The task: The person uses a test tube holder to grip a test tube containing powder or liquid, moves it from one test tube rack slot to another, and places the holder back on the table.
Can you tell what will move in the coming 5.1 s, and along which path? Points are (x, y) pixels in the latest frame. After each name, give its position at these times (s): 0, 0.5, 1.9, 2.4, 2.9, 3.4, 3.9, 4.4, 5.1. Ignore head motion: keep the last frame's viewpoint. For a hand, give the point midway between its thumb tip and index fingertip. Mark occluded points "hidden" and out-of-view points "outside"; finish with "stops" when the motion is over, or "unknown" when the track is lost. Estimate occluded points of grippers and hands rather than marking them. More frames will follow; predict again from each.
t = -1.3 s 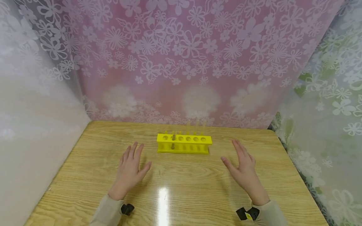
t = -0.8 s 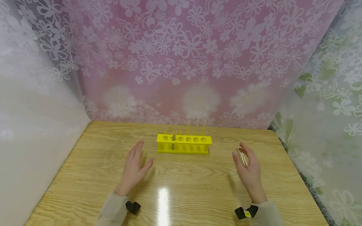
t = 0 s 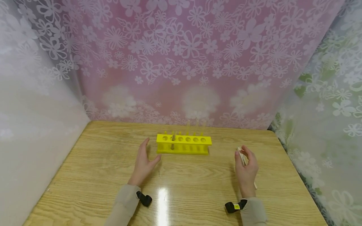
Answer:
left hand: (159, 146) (163, 145) (170, 141) stops

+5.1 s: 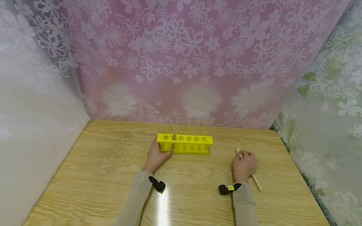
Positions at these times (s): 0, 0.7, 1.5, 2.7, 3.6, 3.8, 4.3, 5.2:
wooden test tube holder: (241, 156) (242, 155) (243, 154) (245, 146) (237, 143) (235, 143) (230, 140) (217, 134)
right hand: (244, 152) (245, 151) (244, 148) (243, 140) (235, 138) (232, 139) (229, 137) (217, 133)

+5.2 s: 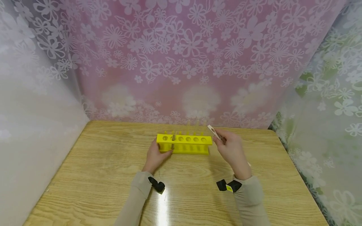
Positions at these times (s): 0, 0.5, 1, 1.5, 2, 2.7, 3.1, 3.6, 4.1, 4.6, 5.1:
wooden test tube holder: (216, 134) (210, 132) (204, 131) (198, 129) (194, 129) (187, 128) (185, 127) (184, 127) stops
right hand: (216, 133) (210, 131) (204, 129) (199, 129) (194, 128) (189, 127) (187, 132) stops

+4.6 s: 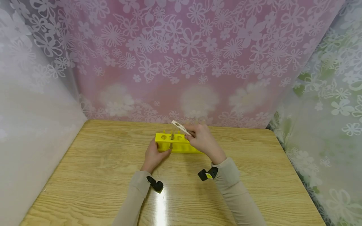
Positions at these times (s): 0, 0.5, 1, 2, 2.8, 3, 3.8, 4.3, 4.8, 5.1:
wooden test tube holder: (183, 128) (182, 129) (181, 129) (180, 131) (179, 134) stops
right hand: (187, 132) (186, 131) (186, 131) (186, 133) (185, 137) stops

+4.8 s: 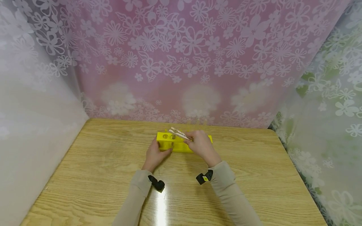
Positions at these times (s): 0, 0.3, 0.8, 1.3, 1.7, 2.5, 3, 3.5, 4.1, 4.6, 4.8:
wooden test tube holder: (180, 134) (181, 133) (182, 132) (182, 131) (182, 130) (183, 129) (185, 128) (185, 127) (182, 126) (177, 129) (177, 129)
glass test tube with brown contents: (174, 137) (174, 136) (174, 135) (175, 134) (175, 133) (175, 133) (176, 132) (176, 130) (173, 129) (168, 131) (168, 132)
right hand: (187, 138) (187, 137) (188, 136) (189, 134) (189, 134) (190, 133) (191, 132) (192, 131) (189, 131) (184, 133) (183, 134)

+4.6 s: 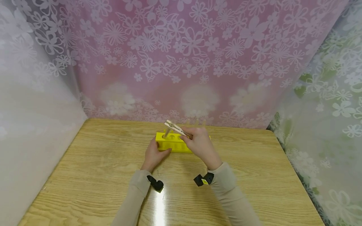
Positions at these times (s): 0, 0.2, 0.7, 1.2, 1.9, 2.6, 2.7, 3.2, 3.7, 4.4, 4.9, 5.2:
wooden test tube holder: (176, 129) (176, 129) (175, 132) (174, 133) (172, 135) (171, 135) (171, 135) (170, 134) (170, 135) (170, 134) (170, 133) (171, 131)
glass test tube with brown contents: (167, 131) (167, 132) (167, 134) (166, 136) (165, 137) stops
right hand: (183, 133) (182, 134) (182, 136) (180, 138) (178, 138) (177, 137) (177, 136) (177, 138) (177, 137) stops

